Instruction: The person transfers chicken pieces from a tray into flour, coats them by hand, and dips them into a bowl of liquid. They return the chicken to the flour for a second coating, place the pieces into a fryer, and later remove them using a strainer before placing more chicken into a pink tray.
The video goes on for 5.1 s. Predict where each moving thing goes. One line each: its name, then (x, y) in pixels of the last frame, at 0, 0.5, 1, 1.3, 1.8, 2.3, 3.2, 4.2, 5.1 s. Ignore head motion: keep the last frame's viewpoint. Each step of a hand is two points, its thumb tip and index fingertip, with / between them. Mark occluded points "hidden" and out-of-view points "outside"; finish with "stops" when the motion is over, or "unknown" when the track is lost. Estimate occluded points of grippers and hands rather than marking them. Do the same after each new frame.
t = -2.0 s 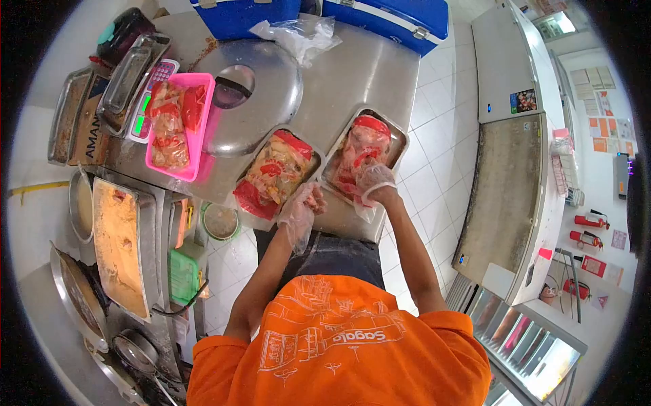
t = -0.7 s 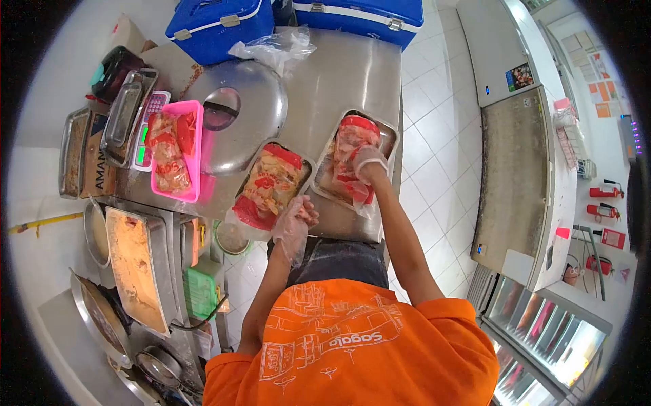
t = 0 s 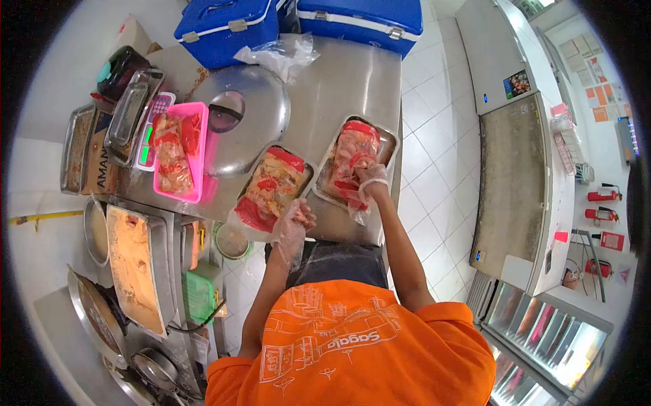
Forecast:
handful of chicken pieces: (304, 215) (331, 201) (320, 201) (325, 201) (325, 203) (313, 209) (309, 189) (145, 240) (145, 240)
left hand: (295, 200)/(304, 200) (330, 183)/(338, 181) (322, 178)/(330, 177) (322, 179)/(331, 179) (322, 187)/(332, 186) (305, 195)/(315, 194) (260, 190)/(271, 182) (121, 252)/(127, 248) (299, 191)/(302, 185)
right hand: (357, 168)/(360, 166) (373, 162)/(372, 174) (367, 168)/(368, 163) (364, 167)/(365, 162) (370, 162)/(371, 161) (367, 172)/(365, 169) (306, 188)/(313, 188) (221, 218)/(229, 224) (364, 164)/(366, 161)

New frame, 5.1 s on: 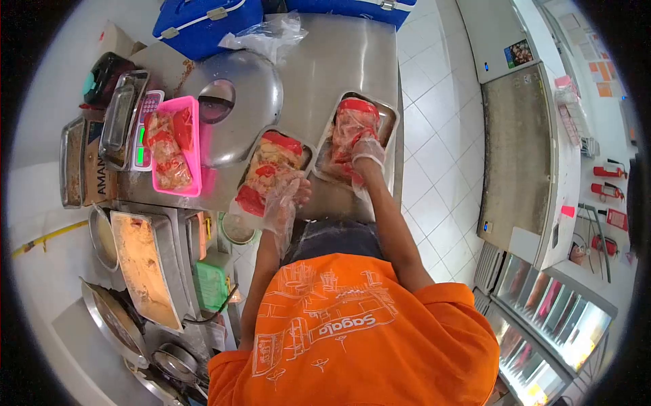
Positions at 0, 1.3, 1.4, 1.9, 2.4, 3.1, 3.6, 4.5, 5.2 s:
handful of chicken pieces: (152, 239) (152, 239) (152, 239) (152, 239) (152, 239) (152, 239) (160, 251) (151, 256) (168, 256)
left hand: (296, 179)/(300, 171) (345, 146)/(350, 151) (343, 147)/(349, 152) (318, 140)/(351, 139) (251, 192)/(268, 169) (144, 302)/(146, 295) (157, 263)/(163, 259) (164, 258)/(161, 256) (168, 263)/(168, 262)
right hand: (363, 142)/(365, 138) (355, 139)/(357, 137) (361, 140)/(361, 138) (380, 143)/(368, 142) (286, 172)/(287, 157) (139, 264)/(137, 264) (144, 246)/(148, 241) (142, 252)/(141, 249) (172, 251)/(167, 247)

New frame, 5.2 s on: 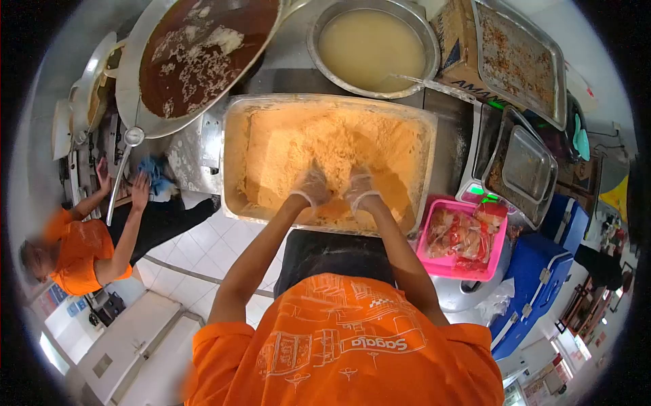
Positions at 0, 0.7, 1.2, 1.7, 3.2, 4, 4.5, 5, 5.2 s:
handful of chicken pieces: (336, 178) (342, 172) (340, 172) (311, 166) hidden hidden hidden hidden (321, 160)
left hand: (329, 187)/(326, 175) (332, 155)/(332, 149) (324, 191)/(323, 162) (309, 177)/(303, 165) (322, 156)/(323, 147) (297, 167)/(298, 163) (304, 160)/(302, 154) (305, 167)/(298, 163) (305, 160)/(299, 156)
right hand: (341, 181)/(344, 163) (358, 168)/(365, 151) (342, 178)/(348, 162) (391, 174)/(382, 166) (343, 146)/(344, 123) (371, 155)/(378, 149) (387, 146)/(390, 135) (371, 88)/(373, 82) (346, 165)/(338, 151)

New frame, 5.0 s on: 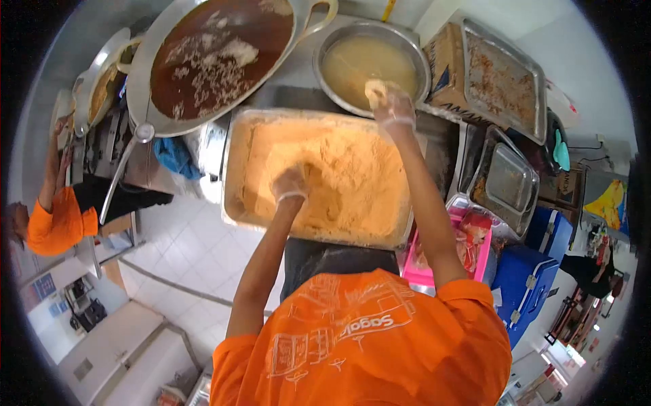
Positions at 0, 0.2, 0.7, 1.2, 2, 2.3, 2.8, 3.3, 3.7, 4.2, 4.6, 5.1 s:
handful of chicken pieces: hidden (319, 173) hidden hidden (291, 184) (293, 172) (277, 180) (280, 180) (291, 192) (359, 70) stops
left hand: (303, 179)/(297, 175) (304, 173)/(298, 169) (319, 204)/(310, 190) (317, 208)/(316, 195) (293, 190)/(294, 173) (295, 180)/(295, 163) (278, 182)/(275, 175) (292, 187)/(288, 173) (304, 194)/(297, 185) (366, 83)/(352, 71) (337, 93)/(326, 82) (299, 207)/(298, 195)
right hand: (369, 108)/(370, 103) (342, 179)/(335, 166) (347, 211)/(352, 191) (361, 190)/(367, 175) (370, 195)/(380, 186) (363, 204)/(367, 193) (345, 197)/(359, 190) (366, 190)/(375, 188) (375, 86)/(378, 86) (388, 179)/(388, 172) (348, 195)/(357, 178) (338, 208)/(349, 193)

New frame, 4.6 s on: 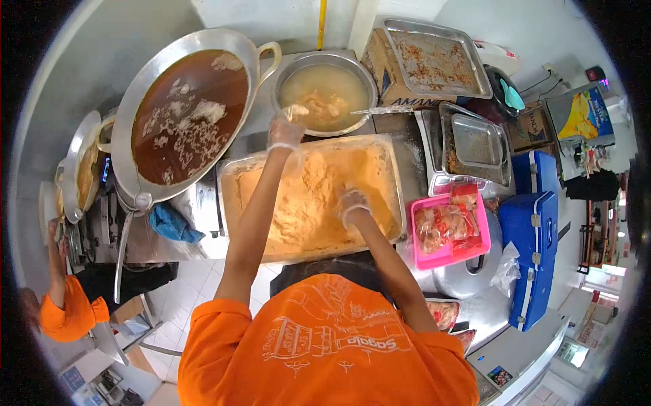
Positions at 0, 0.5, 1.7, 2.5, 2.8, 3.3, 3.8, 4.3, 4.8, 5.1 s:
handful of chicken pieces: (321, 106) (321, 106) (321, 106) (321, 106) (321, 106) (321, 106) (310, 96) (310, 99) (307, 102) (315, 86)
metal strainer with flour-covered handle: (376, 111) (376, 111) (376, 111) (376, 111) (376, 111) (362, 106) (341, 98) (342, 103) (340, 112) (344, 104)
left hand: (301, 123)/(290, 117) (301, 235)/(296, 226) (294, 209)/(292, 203) (288, 197)/(287, 188) (301, 221)/(294, 205) (350, 204)/(344, 188) (358, 229)/(353, 223) (352, 215)/(347, 204) (317, 225)/(305, 225) (318, 227)/(309, 228)
right hand: (340, 209)/(343, 193) (335, 225)/(340, 208) (360, 200)/(364, 193) (375, 218)/(380, 214) (361, 160)/(364, 156) (340, 104)/(343, 100) (349, 95)/(350, 90) (348, 99)/(351, 99) (349, 112)/(354, 109) (355, 111)/(361, 113)

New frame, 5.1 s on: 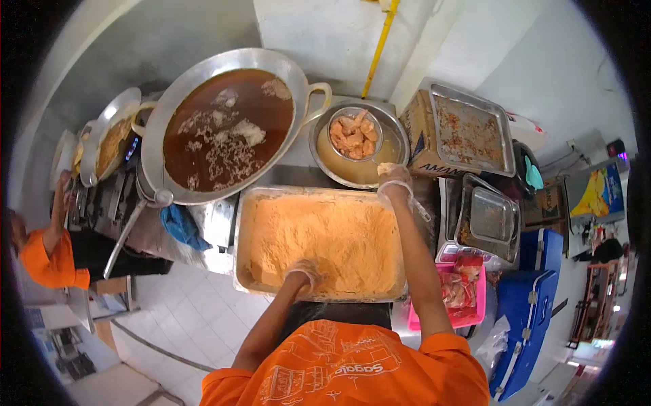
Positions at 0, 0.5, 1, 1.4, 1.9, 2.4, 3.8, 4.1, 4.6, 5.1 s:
handful of chicken pieces: (353, 135) (362, 147) (355, 150) (363, 142) (358, 142) (341, 221) (342, 262) (342, 254) (338, 265) (342, 257)
metal strainer with flour-covered handle: (376, 158) (374, 174) (370, 176) (376, 168) (381, 166) (376, 229) (380, 179) stops
left hand: (324, 271)/(315, 269) (295, 260)/(287, 255) (284, 258)/(277, 248) (284, 253)/(278, 244) (302, 249)/(291, 239) (284, 233)/(276, 224) (327, 254)/(326, 246) (334, 274)/(334, 264) (326, 256)/(327, 246) (337, 267)/(334, 255)
right hand: (385, 168)/(390, 172) (377, 183)/(383, 184) (376, 180)/(377, 183) (378, 175)/(381, 178) (387, 171)/(387, 170) (392, 240)/(391, 233) (356, 244)/(359, 240) (354, 263)/(355, 261) (358, 259)/(364, 257) (354, 263)/(357, 262)

